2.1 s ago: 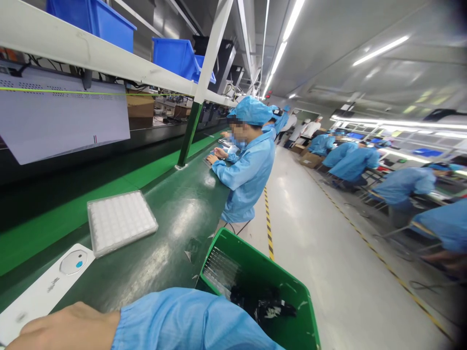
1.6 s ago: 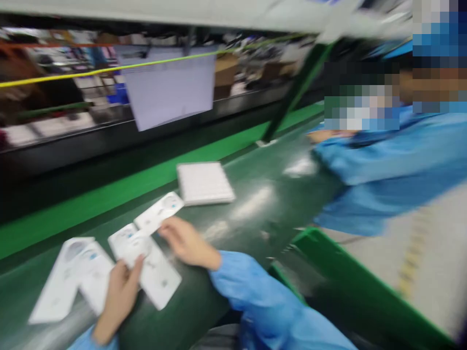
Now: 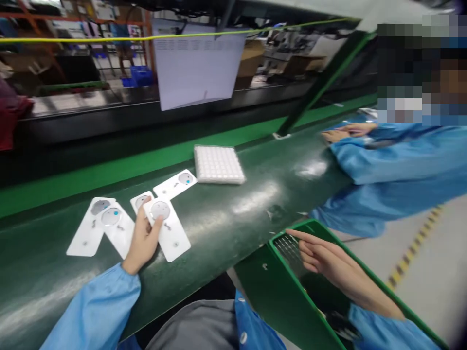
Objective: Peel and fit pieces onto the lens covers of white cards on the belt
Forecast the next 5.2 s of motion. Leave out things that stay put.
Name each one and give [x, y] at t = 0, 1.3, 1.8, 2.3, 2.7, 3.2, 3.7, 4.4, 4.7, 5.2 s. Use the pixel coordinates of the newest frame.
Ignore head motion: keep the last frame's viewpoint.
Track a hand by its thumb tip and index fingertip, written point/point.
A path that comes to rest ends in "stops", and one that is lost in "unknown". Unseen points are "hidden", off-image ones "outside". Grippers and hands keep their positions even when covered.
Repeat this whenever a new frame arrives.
white card with round lens cover: [168, 229] [117, 219] [116, 222] [110, 219] [105, 223] [110, 224] stops
left hand: [162, 215]/[153, 200] [156, 214]/[160, 215] [161, 219]/[165, 218] [157, 215]/[161, 215] [158, 217]/[162, 216] [159, 219]/[153, 203] [161, 220]/[139, 196] [163, 221]/[141, 197] stops
right hand: [296, 239]/[282, 231] [158, 212]/[160, 215] [159, 212]/[161, 219] [158, 213]/[159, 218] [158, 213]/[160, 219] [160, 209]/[163, 215] [159, 212]/[163, 218] stops

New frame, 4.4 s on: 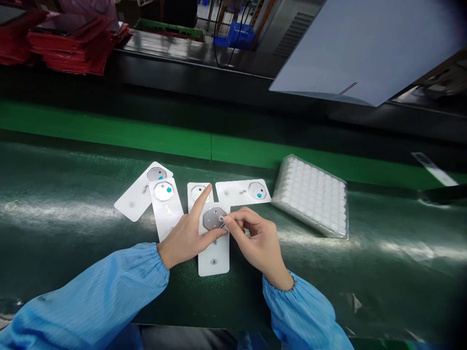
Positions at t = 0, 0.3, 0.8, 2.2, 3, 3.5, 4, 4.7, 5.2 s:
white card with round lens cover: [214, 241] [213, 241] [210, 240] [155, 227] [188, 80] stops
clear plastic tray of white pieces: [311, 195] [311, 195] [311, 195] [311, 195] [311, 195] [311, 195] [309, 192] [311, 187] [309, 186]
left hand: [227, 231]/[209, 185] [226, 231]/[208, 185] [227, 233]/[211, 187] [193, 188]/[191, 182] [197, 210]/[200, 179] [206, 225]/[210, 194] [167, 207]/[163, 175] [168, 197]/[161, 170] [168, 196]/[162, 170]
right hand: [226, 218]/[226, 227] [226, 217]/[226, 227] [225, 218]/[224, 226] [208, 222]/[206, 224] [282, 207]/[274, 202] [281, 204]/[287, 188] [328, 215]/[338, 212] [357, 217]/[336, 217] [355, 211]/[331, 218]

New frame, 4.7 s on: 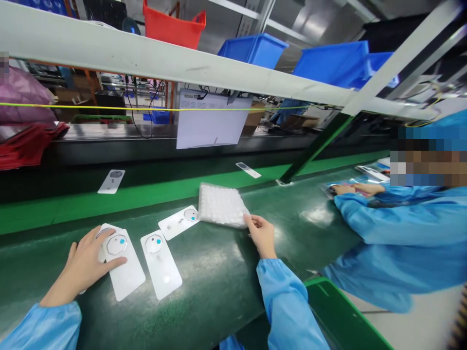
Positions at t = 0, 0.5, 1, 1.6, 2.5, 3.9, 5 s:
left hand: [121, 253]/[112, 232] [121, 253]/[113, 232] [122, 250]/[112, 232] [169, 273]/[156, 239] [158, 244]/[158, 248] [151, 243]/[155, 250] outside
right hand: [244, 215]/[244, 219] [240, 212]/[241, 221] [251, 235]/[248, 238] [234, 340]/[225, 320] [177, 314]/[174, 321] [178, 313]/[170, 315] unknown

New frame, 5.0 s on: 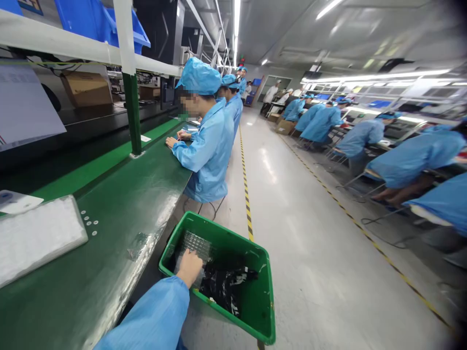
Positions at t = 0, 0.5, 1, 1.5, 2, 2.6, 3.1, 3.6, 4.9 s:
left hand: [202, 271]/[200, 265] [207, 273]/[216, 253] outside outside outside outside outside outside outside

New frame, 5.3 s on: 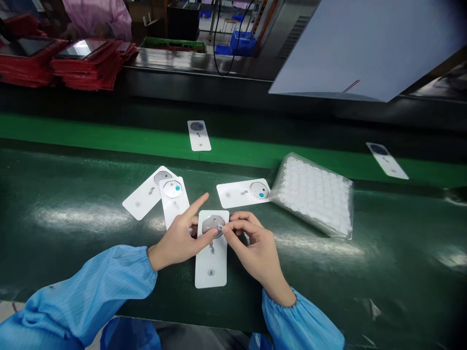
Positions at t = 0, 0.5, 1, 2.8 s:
white card with round lens cover: [212, 249] [214, 249] [219, 248] [315, 95]
left hand: [218, 231]/[205, 194] [218, 232]/[207, 195] [219, 234]/[212, 201] unknown
right hand: [224, 228]/[221, 231] [224, 227]/[222, 231] [224, 227]/[223, 233] [243, 208]/[236, 199]

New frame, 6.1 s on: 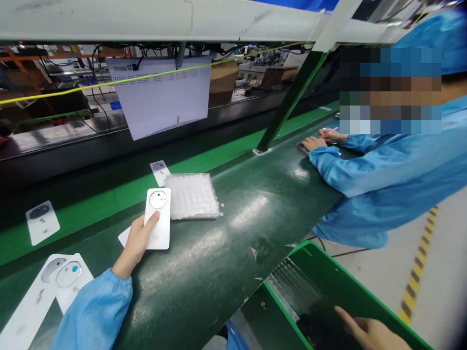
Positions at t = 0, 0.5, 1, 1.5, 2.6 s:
white card with round lens cover: [157, 219] [162, 221] [163, 238] [160, 250] [140, 263]
left hand: [162, 212]/[161, 223] [167, 215]/[165, 223] [169, 229]/[163, 244] [165, 240]/[160, 256] [145, 256]/[141, 267]
right hand: [335, 303]/[351, 328] [229, 213]/[219, 207] [230, 219]/[218, 216] [216, 199]/[212, 190] [234, 230]/[215, 219]

